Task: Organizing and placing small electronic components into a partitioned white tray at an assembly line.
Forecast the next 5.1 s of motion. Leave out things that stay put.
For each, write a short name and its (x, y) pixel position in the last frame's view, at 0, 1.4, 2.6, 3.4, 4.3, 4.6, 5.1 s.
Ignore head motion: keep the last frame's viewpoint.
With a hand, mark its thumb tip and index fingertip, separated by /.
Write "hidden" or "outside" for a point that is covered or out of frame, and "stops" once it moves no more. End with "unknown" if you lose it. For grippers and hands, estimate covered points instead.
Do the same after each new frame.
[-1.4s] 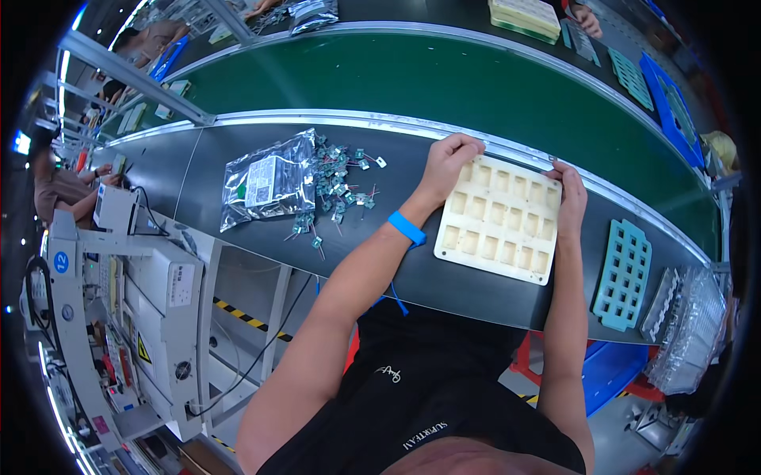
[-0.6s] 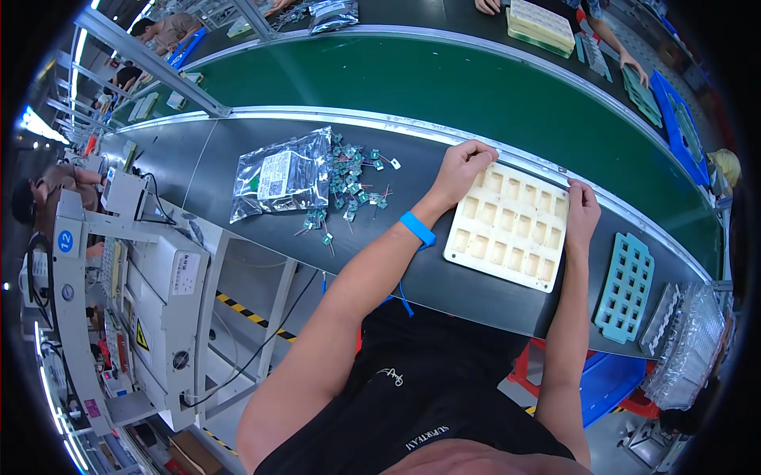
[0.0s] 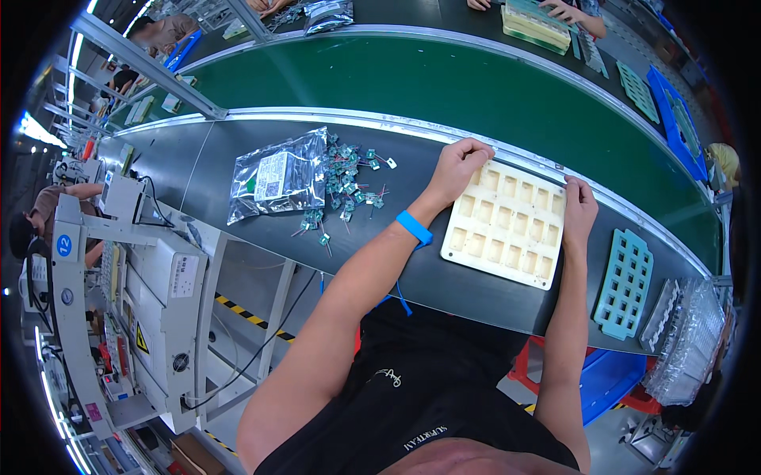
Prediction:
left hand: (485, 153)/(491, 155) (459, 145)/(461, 120) (435, 141)/(443, 119) (441, 131)/(452, 128) (451, 139)/(452, 135) (451, 141)/(451, 138) (452, 146)/(452, 143)
right hand: (572, 181)/(565, 178) (583, 194)/(587, 185) (563, 181)/(563, 173) stops

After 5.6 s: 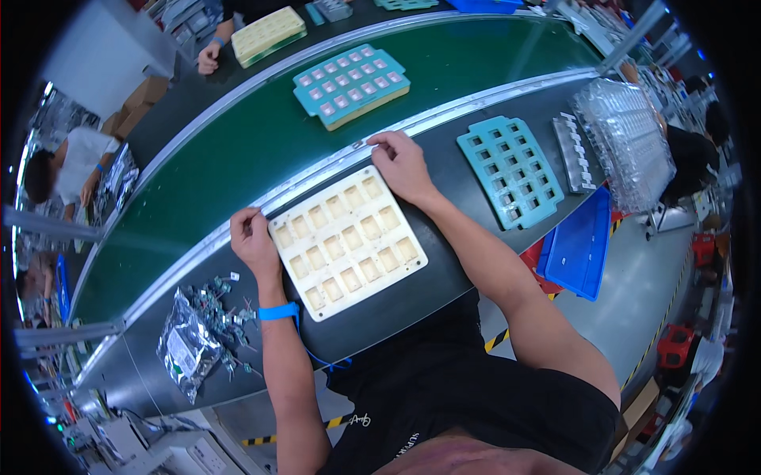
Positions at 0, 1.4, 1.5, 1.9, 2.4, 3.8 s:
left hand: (258, 215)/(257, 212) (264, 195)/(270, 189) (260, 195)/(270, 190) (265, 196)/(273, 198) (262, 198)/(265, 198) (278, 222)/(267, 213)
right hand: (378, 150)/(373, 142) (398, 137)/(392, 128) (399, 136)/(396, 128) (395, 133)/(391, 126) (396, 133)/(392, 125) (414, 143)/(411, 139)

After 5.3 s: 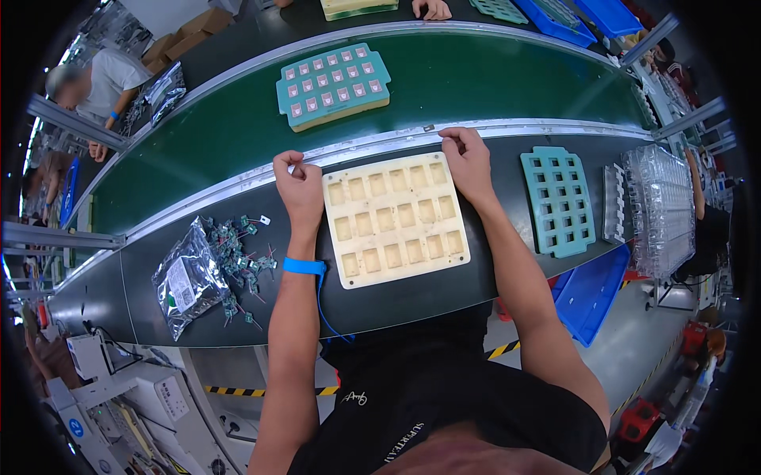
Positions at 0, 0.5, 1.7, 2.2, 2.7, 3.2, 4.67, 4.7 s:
left hand: (311, 166)/(299, 155) (310, 162)/(303, 149) (309, 153)/(324, 154) (312, 154)/(323, 157) (311, 160)/(318, 156) stops

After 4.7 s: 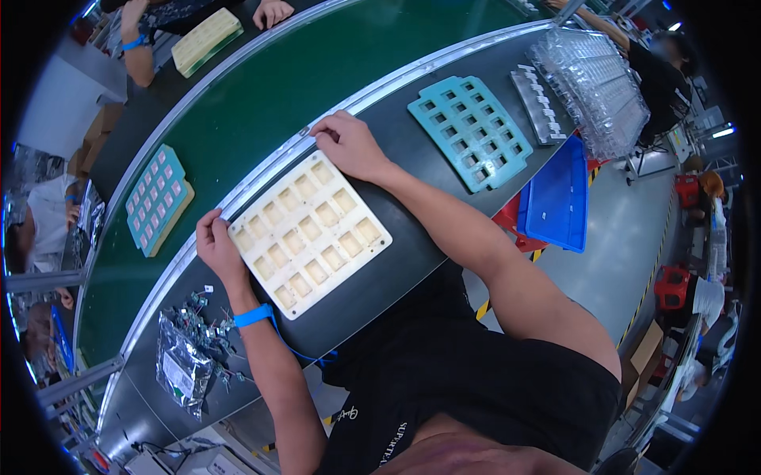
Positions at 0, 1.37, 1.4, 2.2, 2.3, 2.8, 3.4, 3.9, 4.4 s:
left hand: (217, 219)/(220, 210) (223, 217)/(225, 210) (223, 218)/(226, 211) (222, 220)/(222, 211) (211, 227)/(201, 215) (172, 382)/(143, 337) (166, 392)/(127, 343) (180, 411)/(137, 348) (169, 445)/(113, 399)

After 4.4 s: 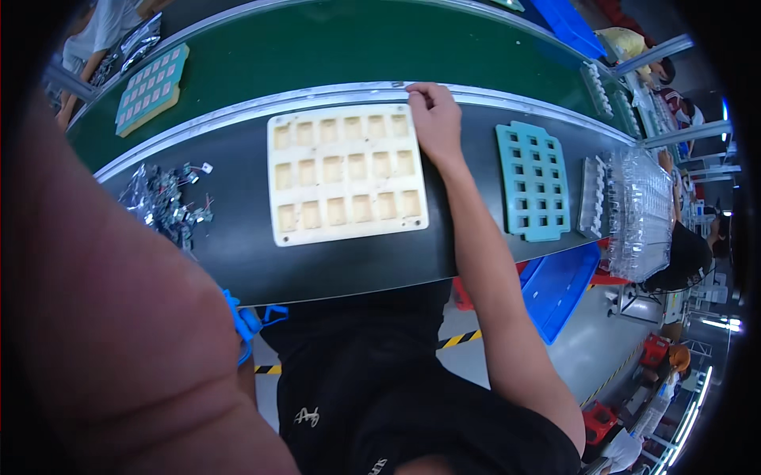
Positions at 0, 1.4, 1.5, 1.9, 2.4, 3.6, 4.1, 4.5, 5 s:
white partitioned tray: (346, 171) (346, 171) (346, 171) (346, 171) (346, 171) (346, 171) (346, 171) (353, 165) (364, 167)
left hand: (53, 281)/(33, 158) (158, 253)/(176, 129) (152, 271)/(167, 135) (108, 331)/(79, 173) (122, 310)/(110, 139) unknown
right hand: (415, 91)/(412, 87) (424, 81)/(420, 76) (425, 82)/(422, 76) (422, 91)/(421, 87) (425, 87)/(420, 81) (421, 90)/(418, 88) (425, 87)/(420, 81) (438, 77)/(414, 77) (449, 81)/(414, 87)

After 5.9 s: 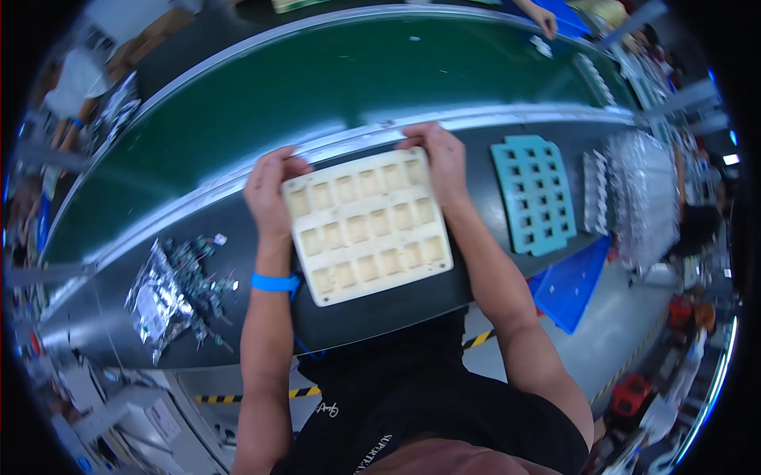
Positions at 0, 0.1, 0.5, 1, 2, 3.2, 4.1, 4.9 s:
right hand: (431, 125)/(403, 136) (419, 124)/(395, 135) (422, 127)/(398, 135) (407, 128)/(389, 136) (401, 128)/(384, 136) (513, 101)/(505, 88) (482, 106)/(481, 89) (461, 112)/(453, 102)

